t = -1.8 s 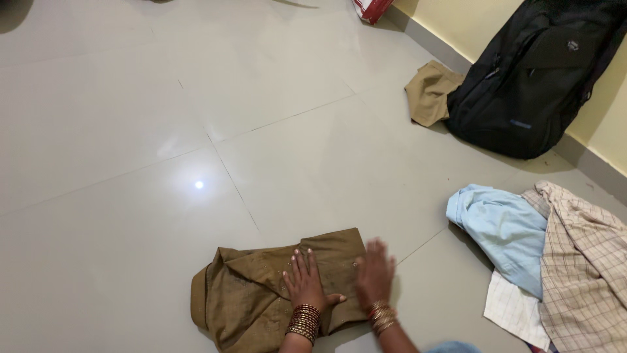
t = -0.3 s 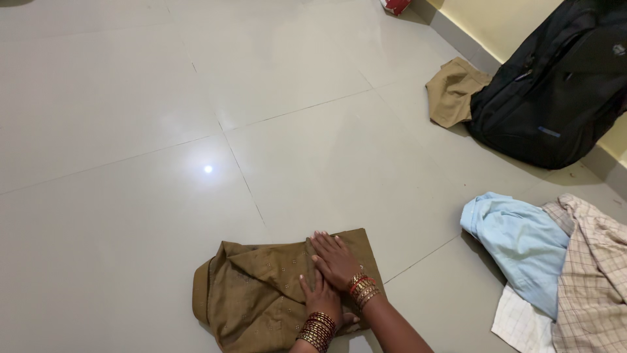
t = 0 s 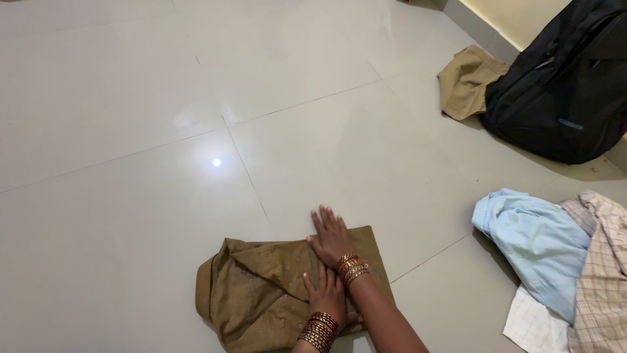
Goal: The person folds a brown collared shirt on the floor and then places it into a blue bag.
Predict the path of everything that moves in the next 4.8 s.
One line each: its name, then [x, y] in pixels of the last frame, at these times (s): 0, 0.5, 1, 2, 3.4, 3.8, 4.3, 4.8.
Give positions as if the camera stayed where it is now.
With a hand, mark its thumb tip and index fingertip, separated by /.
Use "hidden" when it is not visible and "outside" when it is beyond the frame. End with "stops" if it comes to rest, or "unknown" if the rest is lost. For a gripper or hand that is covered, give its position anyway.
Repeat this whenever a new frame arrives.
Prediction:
brown collared shirt: [292, 286] [297, 280] [356, 282] [364, 275] [368, 265] [366, 269] [368, 272] [365, 276]
left hand: [361, 320]/[337, 268] [356, 326]/[345, 271] [351, 302]/[344, 270] [367, 311]/[359, 283] [332, 325]/[323, 296] outside [324, 312]/[324, 299] [315, 320]/[331, 290]
right hand: [308, 237]/[314, 211] [339, 222]/[350, 208] [422, 287]/[431, 283] [370, 305]/[378, 276] [399, 329]/[423, 306] [420, 306]/[453, 289] [410, 316]/[435, 308] [408, 311]/[412, 315]

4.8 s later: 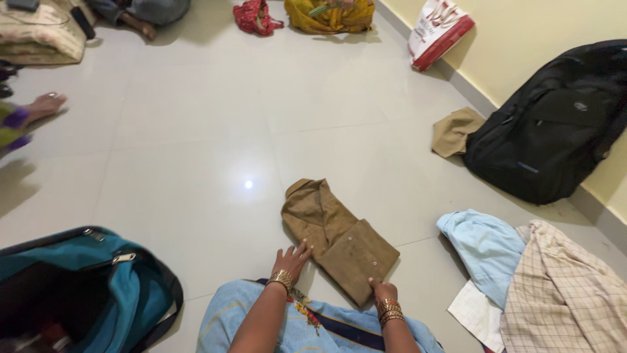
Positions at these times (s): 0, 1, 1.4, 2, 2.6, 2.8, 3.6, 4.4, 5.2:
brown collared shirt: [338, 241] [361, 253] [340, 244] [341, 244] [320, 245] [325, 247] [322, 260] [329, 264] [328, 258]
left hand: [295, 265]/[311, 246] [317, 271]/[314, 247] [317, 269]/[317, 250] [306, 254]/[301, 262] [285, 235]/[271, 226] [306, 254]/[288, 251] [301, 251]/[283, 251] [304, 250]/[295, 248] [324, 258]/[330, 239]
right hand: [367, 273]/[371, 281] [414, 252]/[419, 253] [360, 240]/[363, 236] [351, 247]/[349, 237] [313, 295]/[312, 285] [344, 267]/[349, 256] [344, 272]/[357, 272] [343, 278]/[358, 271] [331, 250]/[344, 240]

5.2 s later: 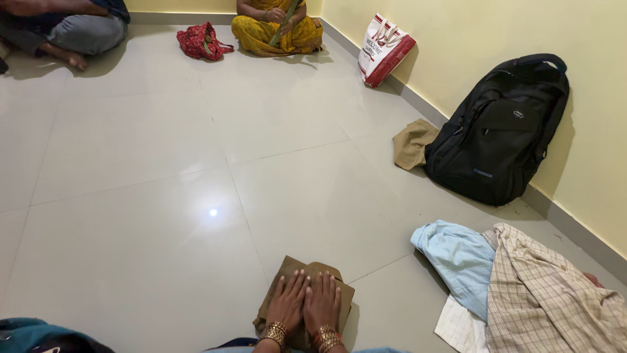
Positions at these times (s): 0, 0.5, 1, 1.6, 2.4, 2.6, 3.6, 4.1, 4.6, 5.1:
brown collared shirt: [307, 297] [313, 298] [316, 307] [319, 305] [322, 300] [318, 303] [325, 316] [322, 313] stops
left hand: [302, 298]/[307, 275] [312, 297]/[307, 276] [317, 308]/[310, 285] [320, 306]/[314, 284] [290, 289]/[273, 275] [272, 290]/[253, 278] [292, 290]/[276, 273] [322, 308]/[319, 283] [320, 310]/[318, 285] [313, 308]/[310, 284]
right hand: [309, 289]/[321, 274] [313, 295]/[319, 275] [316, 304]/[319, 285] [321, 305]/[319, 286] [325, 298]/[325, 280] [325, 297]/[326, 279] [328, 306]/[328, 284] [324, 307]/[329, 288] [345, 294]/[362, 282] [334, 292]/[346, 274]

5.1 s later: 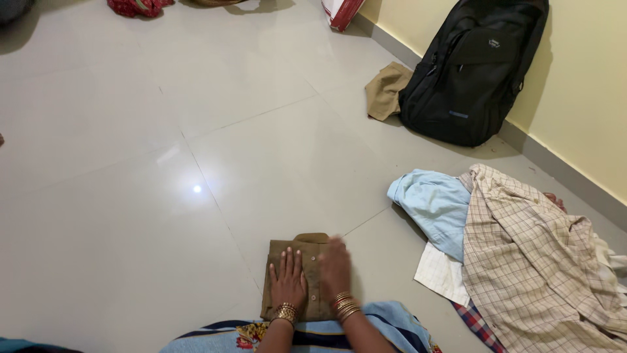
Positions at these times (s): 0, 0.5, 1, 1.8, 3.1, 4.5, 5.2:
brown collared shirt: [307, 277] [309, 279] [303, 271] [316, 270] [293, 228] [298, 283] [299, 283]
left hand: [302, 273]/[297, 250] [305, 274]/[302, 251] [249, 268]/[242, 266] [272, 312]/[270, 304] [276, 314]/[270, 312] [280, 284]/[267, 274] [290, 275]/[263, 271]
right hand: [322, 256]/[333, 238] [317, 269]/[327, 248] [346, 270]/[352, 252] [312, 304]/[305, 277] [315, 233]/[309, 227] [316, 270]/[315, 263] [302, 264]/[315, 258]

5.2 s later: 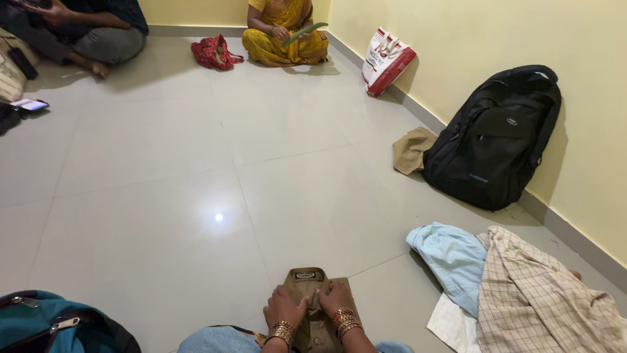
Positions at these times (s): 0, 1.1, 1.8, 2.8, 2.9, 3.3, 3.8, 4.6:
left hand: [306, 299]/[281, 292] [304, 302]/[284, 288] [282, 283]/[283, 277] [291, 291]/[292, 285] [291, 292]/[291, 287] [292, 288]/[289, 284] [267, 271]/[264, 274] outside/[314, 329]
right hand: [318, 291]/[331, 288] [321, 292]/[332, 298] [339, 284]/[336, 280] [346, 293]/[345, 288] [346, 293]/[345, 287] [347, 289]/[352, 285] [366, 292]/[368, 286] [321, 320]/[329, 304]

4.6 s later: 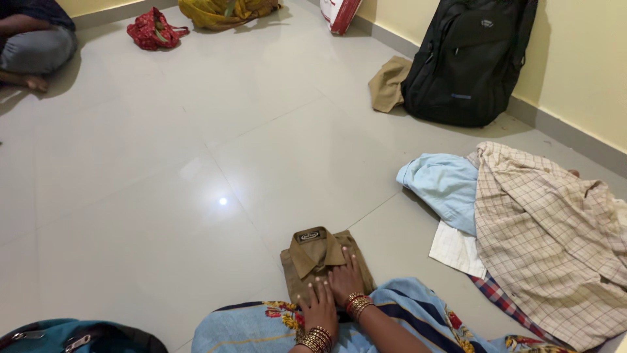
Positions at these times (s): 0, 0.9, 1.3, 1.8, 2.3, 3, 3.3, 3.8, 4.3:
brown collared shirt: [324, 268] [324, 265] [324, 265] [322, 260] [326, 258] [330, 257] stops
left hand: [333, 308]/[325, 281] [335, 324]/[323, 282] [327, 313]/[323, 283] [336, 309]/[322, 275] [321, 277]/[303, 261] [312, 253]/[294, 238] [315, 260]/[294, 248] [315, 258]/[299, 245] [315, 257]/[295, 241]
right hand: [329, 271]/[335, 256] [326, 268]/[333, 250] [330, 258]/[335, 234] [328, 260]/[335, 244] [328, 255]/[332, 236] [330, 256]/[335, 240] [331, 255]/[337, 238] stops

